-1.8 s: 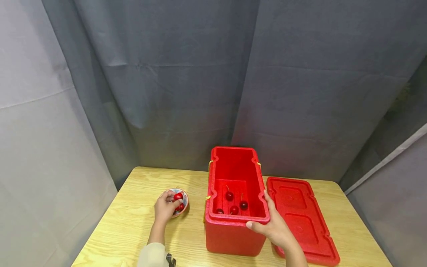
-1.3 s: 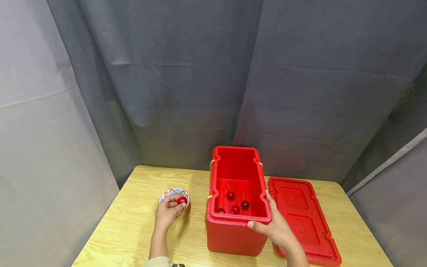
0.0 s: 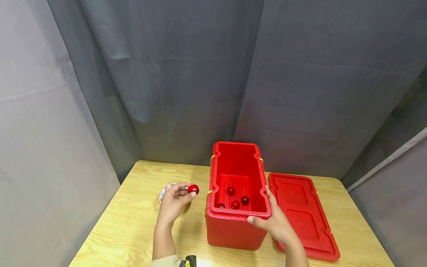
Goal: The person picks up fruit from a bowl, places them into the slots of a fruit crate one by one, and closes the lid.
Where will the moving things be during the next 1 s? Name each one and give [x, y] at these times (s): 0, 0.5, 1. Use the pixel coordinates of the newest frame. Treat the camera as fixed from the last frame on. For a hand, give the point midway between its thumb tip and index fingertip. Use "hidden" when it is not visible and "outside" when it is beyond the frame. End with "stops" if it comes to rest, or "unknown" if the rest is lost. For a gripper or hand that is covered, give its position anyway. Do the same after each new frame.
red cherry: [193, 190] [199, 181] [204, 171]
left hand: [201, 189] [205, 180] [210, 171]

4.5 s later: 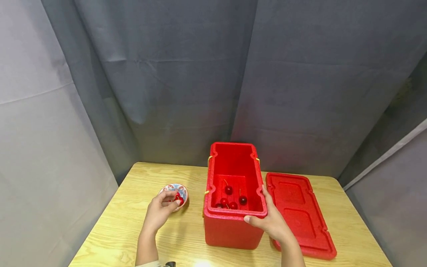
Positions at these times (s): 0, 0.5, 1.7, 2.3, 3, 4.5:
red cherry: hidden [169, 200] hidden [180, 198] [180, 198] [178, 192]

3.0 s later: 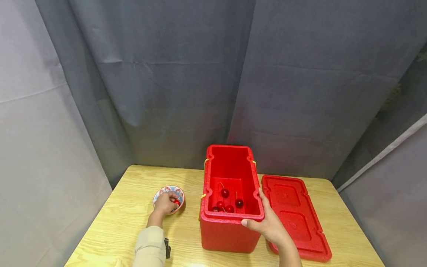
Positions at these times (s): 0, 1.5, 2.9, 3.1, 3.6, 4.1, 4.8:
red cherry: [175, 202] [174, 196] [179, 189] [181, 185] [187, 179] [197, 175] [212, 164]
left hand: [185, 200] [181, 191] [185, 184] [187, 181] [193, 175] [203, 171] [220, 162]

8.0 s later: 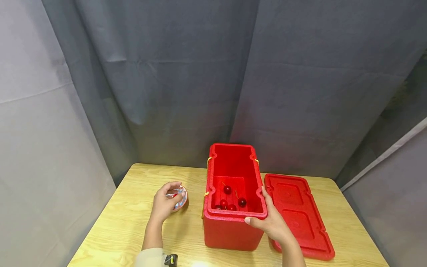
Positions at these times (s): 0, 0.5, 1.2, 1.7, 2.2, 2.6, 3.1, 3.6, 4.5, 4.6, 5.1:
red cherry: [176, 196] [176, 196] [176, 196] [178, 196] [179, 196] [179, 196] [180, 197] [181, 196] [183, 188] [184, 188] [185, 178]
left hand: [190, 187] [185, 192] [185, 193] [187, 193] [187, 193] [187, 193] [189, 193] [189, 194] [191, 186] [192, 186] [194, 177]

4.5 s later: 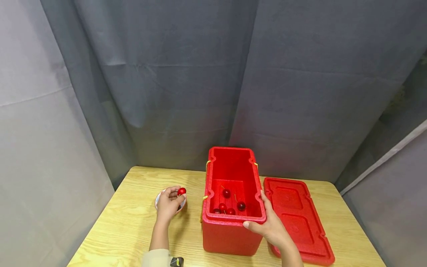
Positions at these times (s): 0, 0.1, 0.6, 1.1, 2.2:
red cherry: [181, 191] [182, 191] [184, 181] [192, 168] [216, 154]
left hand: [190, 190] [191, 190] [192, 180] [200, 168] [223, 154]

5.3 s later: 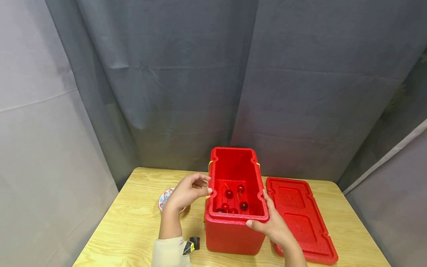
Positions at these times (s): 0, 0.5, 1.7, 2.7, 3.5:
left hand: [217, 184] [202, 196] [185, 202] [188, 202] [190, 200]

